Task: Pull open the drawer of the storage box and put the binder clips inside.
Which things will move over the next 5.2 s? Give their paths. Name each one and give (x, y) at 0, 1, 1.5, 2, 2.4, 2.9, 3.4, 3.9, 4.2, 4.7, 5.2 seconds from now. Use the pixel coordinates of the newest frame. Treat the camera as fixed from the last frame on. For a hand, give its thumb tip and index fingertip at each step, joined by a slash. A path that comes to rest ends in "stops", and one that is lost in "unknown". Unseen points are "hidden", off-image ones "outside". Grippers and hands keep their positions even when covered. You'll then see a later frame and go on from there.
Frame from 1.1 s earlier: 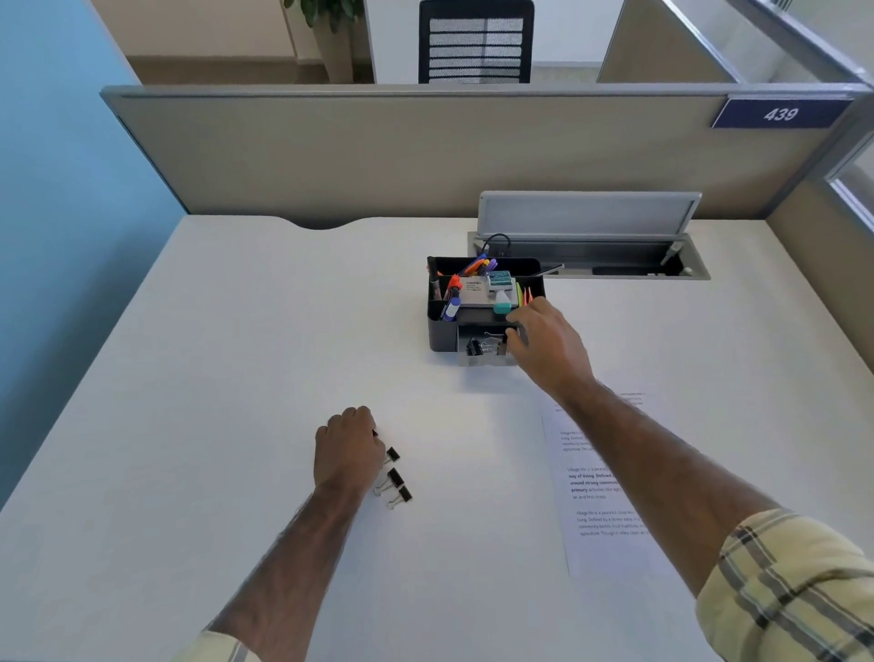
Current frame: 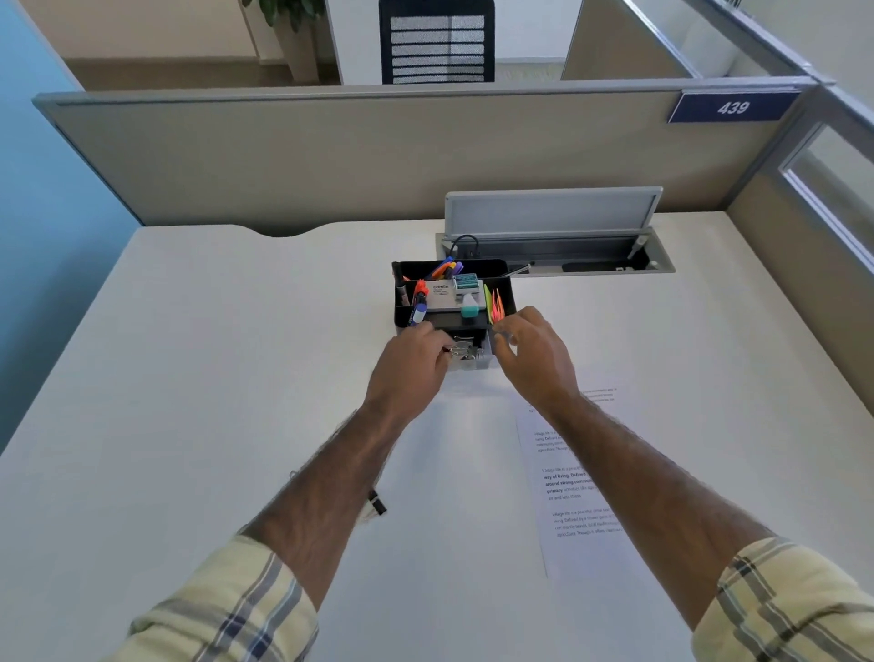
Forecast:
black binder clip: hidden hidden (451, 448) (457, 446) (471, 443) hidden hidden hidden hidden hidden hidden
black binder clip: hidden hidden hidden hidden (398, 474) (398, 473) (445, 354) hidden hidden hidden hidden
black binder clip: (378, 506) (372, 493) (437, 449) (441, 448) (441, 447) (441, 447) (441, 447) (441, 447) (441, 447) (459, 444) hidden
left hand: (433, 354)/(443, 345) (349, 478)/(339, 461) (403, 447)/(409, 431) (395, 448)/(413, 429) (387, 473)/(390, 455) (400, 475)/(396, 467) (454, 358)/(444, 344) (421, 378)/(433, 371) (401, 464)/(418, 434) (408, 448)/(419, 423) (403, 442)/(405, 428)
right hand: (498, 336)/(493, 331) (382, 502)/(372, 478) (460, 447)/(448, 431) (467, 445)/(459, 439) (485, 445)/(474, 440) (473, 345)/(473, 350) (499, 340)/(498, 334) (498, 382)/(489, 374) (453, 449)/(436, 432) (461, 444)/(459, 441) (462, 371)/(450, 352)

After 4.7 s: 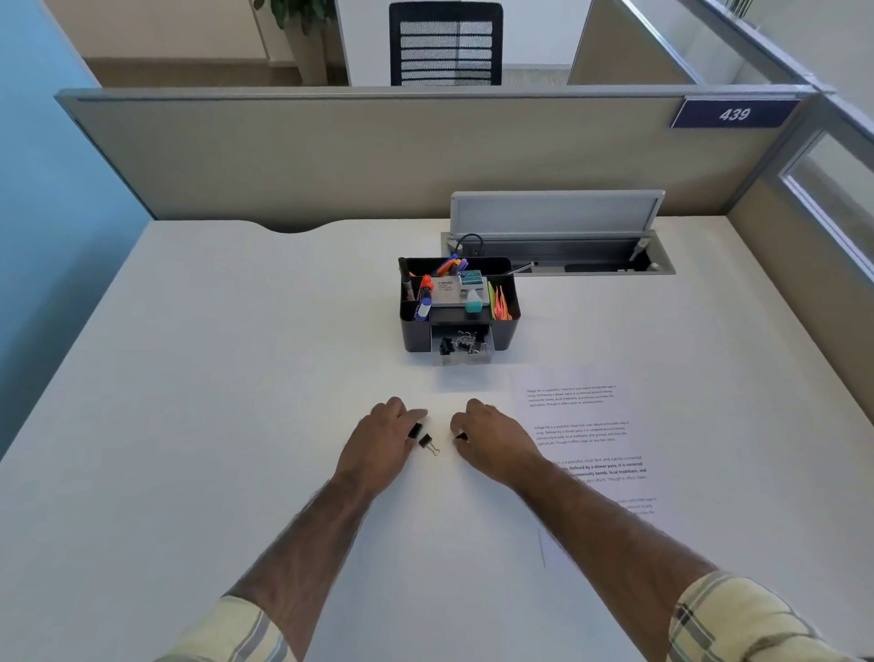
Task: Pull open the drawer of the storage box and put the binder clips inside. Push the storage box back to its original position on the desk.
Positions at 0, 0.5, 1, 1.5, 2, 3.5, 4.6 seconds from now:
black binder clip: (415, 430) (408, 425) (445, 361) hidden hidden hidden hidden
left hand: (411, 438)/(422, 414) (407, 432)/(408, 419) (445, 370)/(442, 352) (456, 342)/(458, 331) (391, 437)/(402, 433) (450, 358)/(399, 309) (432, 328)/(399, 315)
right hand: (463, 435)/(461, 433) (465, 364)/(453, 345) (493, 328)/(490, 308) (505, 364)/(501, 354) (421, 449)/(428, 442) (480, 362)/(518, 309) (489, 328)/(515, 317)

